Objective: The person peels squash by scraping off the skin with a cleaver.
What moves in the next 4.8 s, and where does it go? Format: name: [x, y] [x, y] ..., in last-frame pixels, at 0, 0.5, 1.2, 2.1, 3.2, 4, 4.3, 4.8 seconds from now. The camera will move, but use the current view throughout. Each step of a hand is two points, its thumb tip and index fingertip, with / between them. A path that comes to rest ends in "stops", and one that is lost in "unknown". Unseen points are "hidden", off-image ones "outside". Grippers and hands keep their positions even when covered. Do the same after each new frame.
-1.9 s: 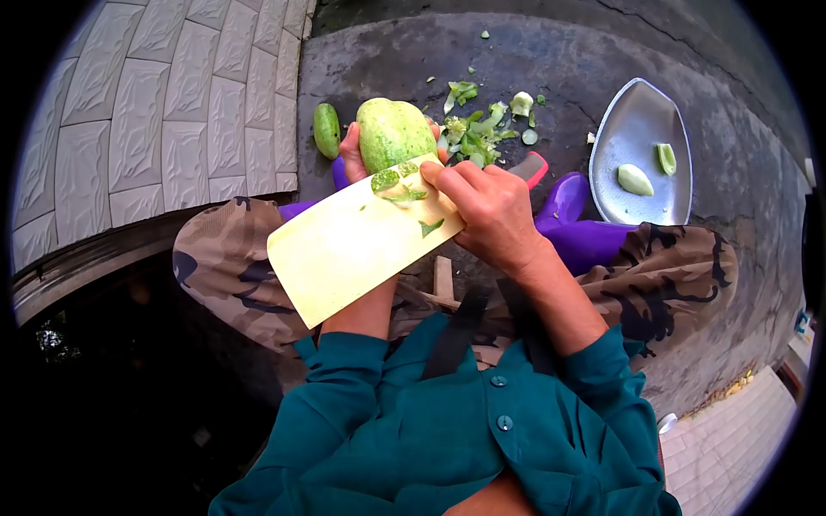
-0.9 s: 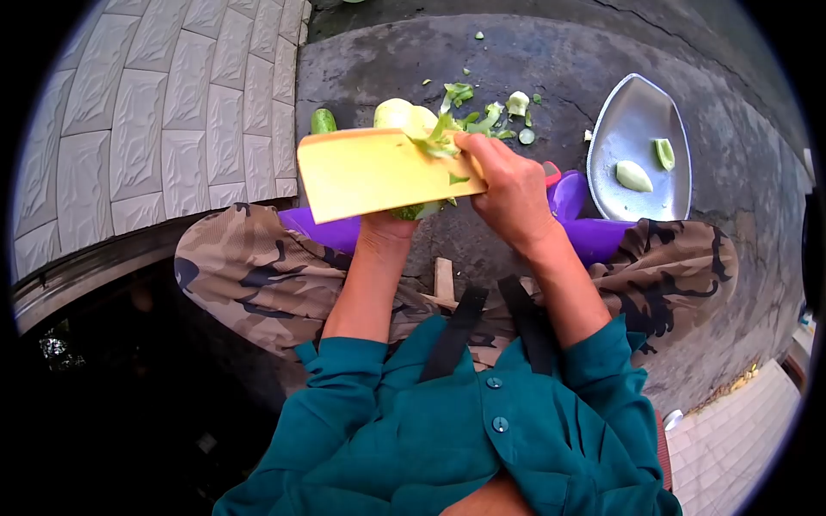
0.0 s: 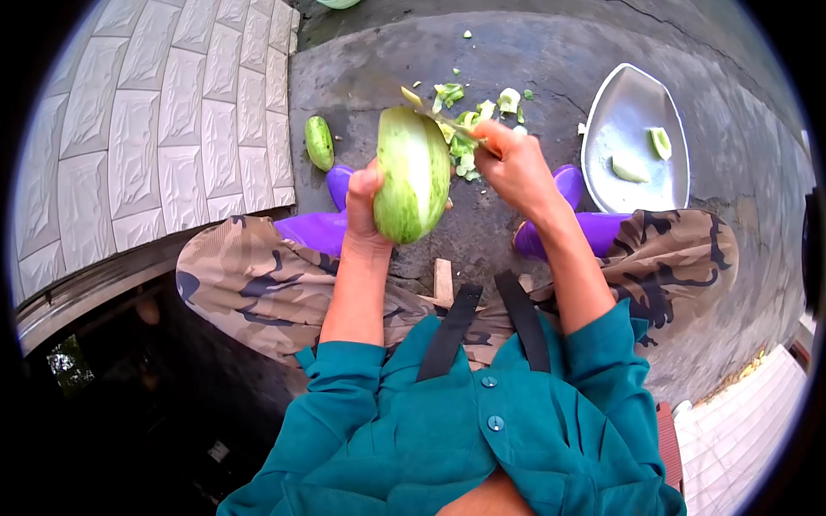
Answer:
cleaver with red and grey handle: [449, 125] [380, 226] [374, 241] [397, 176] [399, 173] [395, 197] [413, 149] [370, 252]
large green squash piece: [413, 174] [375, 142] [374, 155] [387, 131] [401, 155] [416, 129] [413, 198] [371, 149]
left hand: [372, 171]/[422, 129] [334, 144]/[379, 127] [343, 137]/[380, 140] [347, 143]/[400, 127] [356, 151]/[407, 126] [372, 167]/[406, 131] [398, 195]/[429, 139] [333, 145]/[396, 121]
right hand: [480, 153]/[474, 137] [439, 187]/[427, 160] [434, 204]/[407, 174] [456, 165]/[448, 137] [457, 166]/[450, 137] [461, 166]/[456, 134] [477, 153]/[467, 125] [427, 207]/[411, 181]

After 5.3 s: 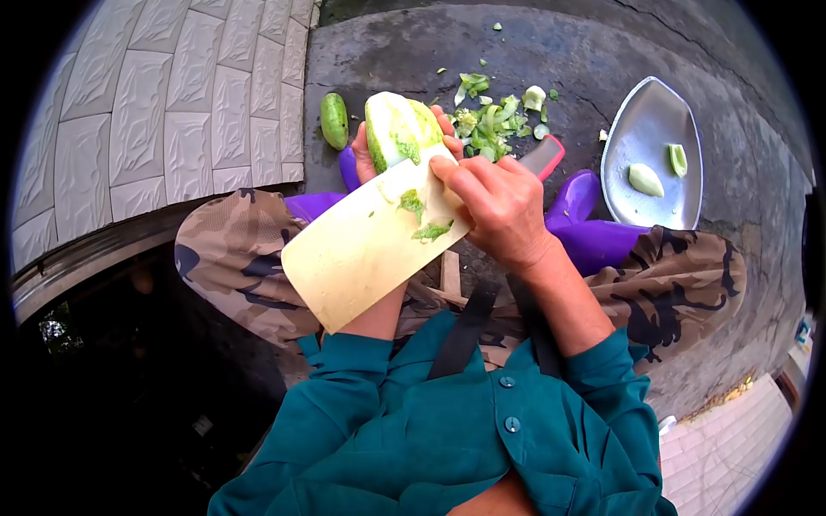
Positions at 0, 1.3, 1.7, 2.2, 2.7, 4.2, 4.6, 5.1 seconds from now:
cleaver with red and grey handle: [398, 232] [415, 191] [478, 96] [390, 243] [396, 233] [440, 148] [454, 100] [398, 227]
large green squash piece: [403, 135] [411, 119] [437, 152] [397, 132] [399, 135] [445, 192] [435, 152] [398, 131]
left hand: [363, 123]/[421, 105] [376, 127]/[424, 104] [394, 128]/[450, 107] [365, 116]/[406, 113] [367, 117]/[408, 117] [412, 130]/[424, 111] [418, 123]/[433, 106] [370, 113]/[397, 111]
right hand: [458, 194]/[441, 165] [481, 170]/[478, 138] [509, 145]/[511, 129] [447, 207]/[432, 180] [455, 199]/[438, 170] [504, 144]/[507, 116] [511, 143]/[509, 125] [460, 197]/[438, 162]

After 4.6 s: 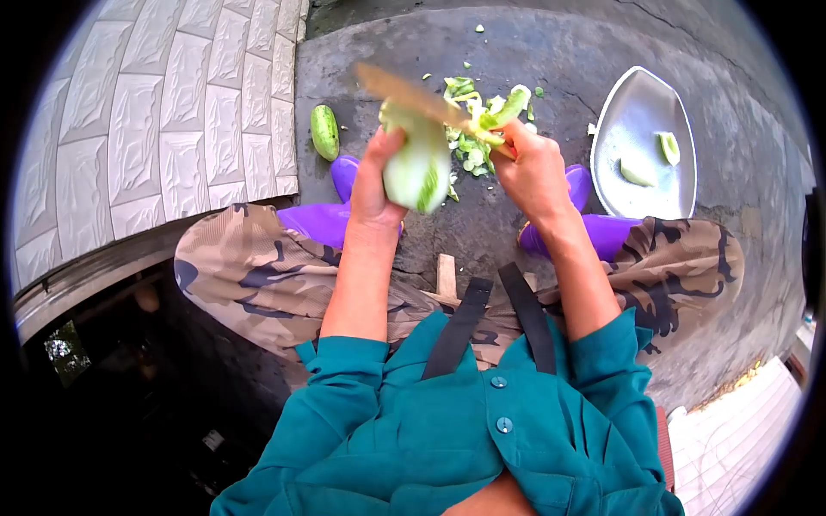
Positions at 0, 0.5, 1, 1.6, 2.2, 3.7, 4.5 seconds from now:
cleaver with red and grey handle: [432, 106] [384, 233] [409, 181] [435, 126] [473, 112] [447, 109] [381, 230]
large green squash piece: [417, 157] [380, 140] [385, 125] [407, 158] [411, 153] [376, 138] [389, 139]
left hand: [397, 130]/[413, 112] [352, 124]/[379, 120] [362, 129]/[387, 118] [371, 127]/[397, 114] [355, 127]/[429, 114] [341, 123]/[371, 102] [359, 133]/[408, 120]
right hand: [492, 143]/[488, 126] [444, 200]/[418, 168] [466, 169]/[456, 141] [483, 145]/[487, 125] [470, 162]/[465, 142] [469, 161]/[466, 159] [439, 195]/[422, 168]

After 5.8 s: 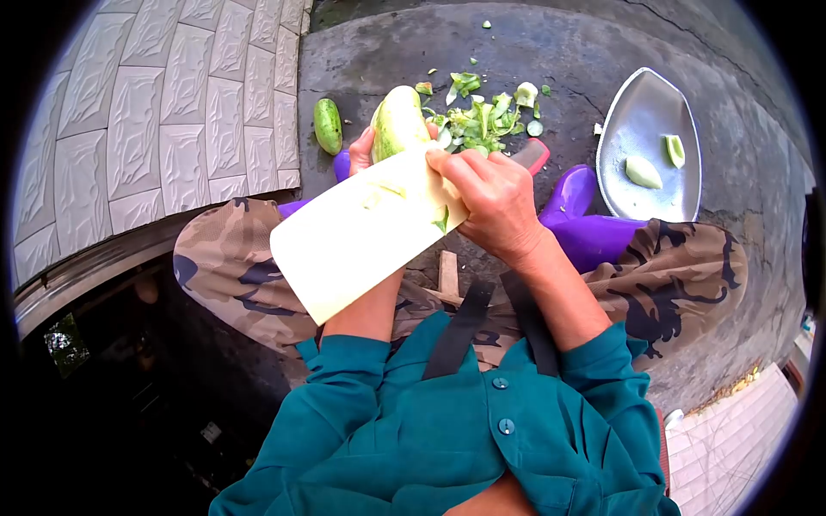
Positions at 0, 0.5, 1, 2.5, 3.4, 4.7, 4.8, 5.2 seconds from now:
cleaver with red and grey handle: [387, 222] [426, 137] [474, 100] [406, 193] [426, 156] [425, 148] [422, 152] [446, 108]
large green squash piece: [401, 129] [419, 149] [417, 147] [410, 129] [428, 141] [416, 138] [416, 136] [411, 147]
left hand: [364, 130]/[419, 115] [358, 133]/[401, 110] [378, 134]/[423, 106] [360, 121]/[402, 107] [381, 132]/[397, 116] [356, 124]/[403, 104] stops
right hand: [448, 190]/[436, 161] [486, 153]/[482, 127] [501, 152]/[494, 142] [466, 170]/[462, 141] [489, 149]/[486, 124] [487, 152]/[485, 125] [489, 152]/[487, 125] [496, 140]/[496, 120]

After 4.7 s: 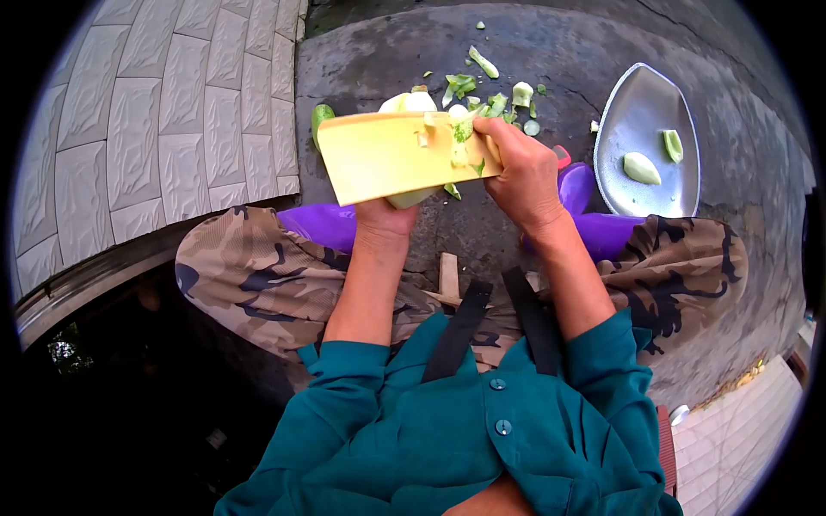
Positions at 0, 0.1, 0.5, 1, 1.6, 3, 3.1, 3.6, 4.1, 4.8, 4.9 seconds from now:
cleaver with red and grey handle: [419, 152] [417, 156] [440, 111] [469, 75] [386, 231] [406, 203] [406, 205] [439, 126] [416, 190] [516, 71] [537, 74]
large green squash piece: [410, 142] [410, 141] [406, 151] [389, 138] [377, 133] [387, 127] [390, 128] [410, 163] [403, 127] [415, 148] [414, 149]
left hand: [350, 130]/[397, 109] [355, 130]/[396, 107] [353, 129]/[395, 108] [337, 127]/[382, 101] [328, 124]/[381, 108] [340, 116]/[384, 97] [344, 117]/[391, 98] [359, 124]/[394, 99] [357, 123]/[400, 104] [369, 140]/[409, 119] [370, 151]/[404, 118]
right hand: [481, 154]/[478, 127] [483, 154]/[480, 127] [490, 142]/[489, 122] [492, 137]/[492, 124] [448, 195]/[427, 169] [467, 167]/[457, 149] [468, 165]/[460, 146] [500, 138]/[498, 120] [480, 156]/[473, 132] [505, 124]/[498, 128] [509, 120]/[495, 139]

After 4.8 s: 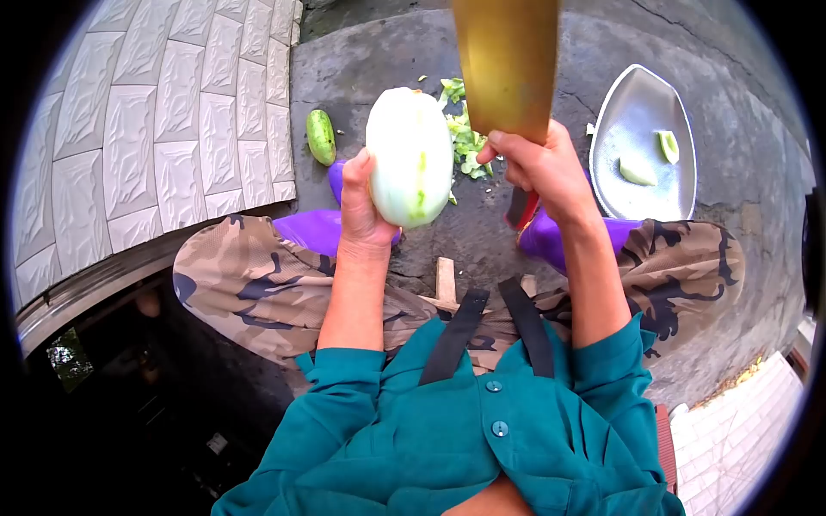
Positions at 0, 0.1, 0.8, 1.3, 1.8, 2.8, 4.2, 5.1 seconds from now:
cleaver with red and grey handle: [510, 77] [531, 81] [488, 118] [492, 117] [404, 216] [433, 143] [485, 81] [378, 245]
large green squash piece: [409, 156] [409, 157] [405, 170] [407, 183] [397, 144] [399, 178] [385, 151] [359, 142]
left hand: [363, 149]/[403, 126] [364, 160]/[398, 126] [376, 192]/[408, 136] [362, 190]/[408, 153] [317, 157]/[386, 131] [342, 143]/[412, 123] [339, 141]/[380, 114] [300, 139]/[378, 120]
right hand: [499, 131]/[492, 135] [502, 128]/[489, 147] [492, 155]/[477, 184] [489, 159]/[477, 178] [476, 172]/[478, 142] [496, 148]/[500, 127] [490, 140]/[484, 133] [435, 206]/[425, 187]

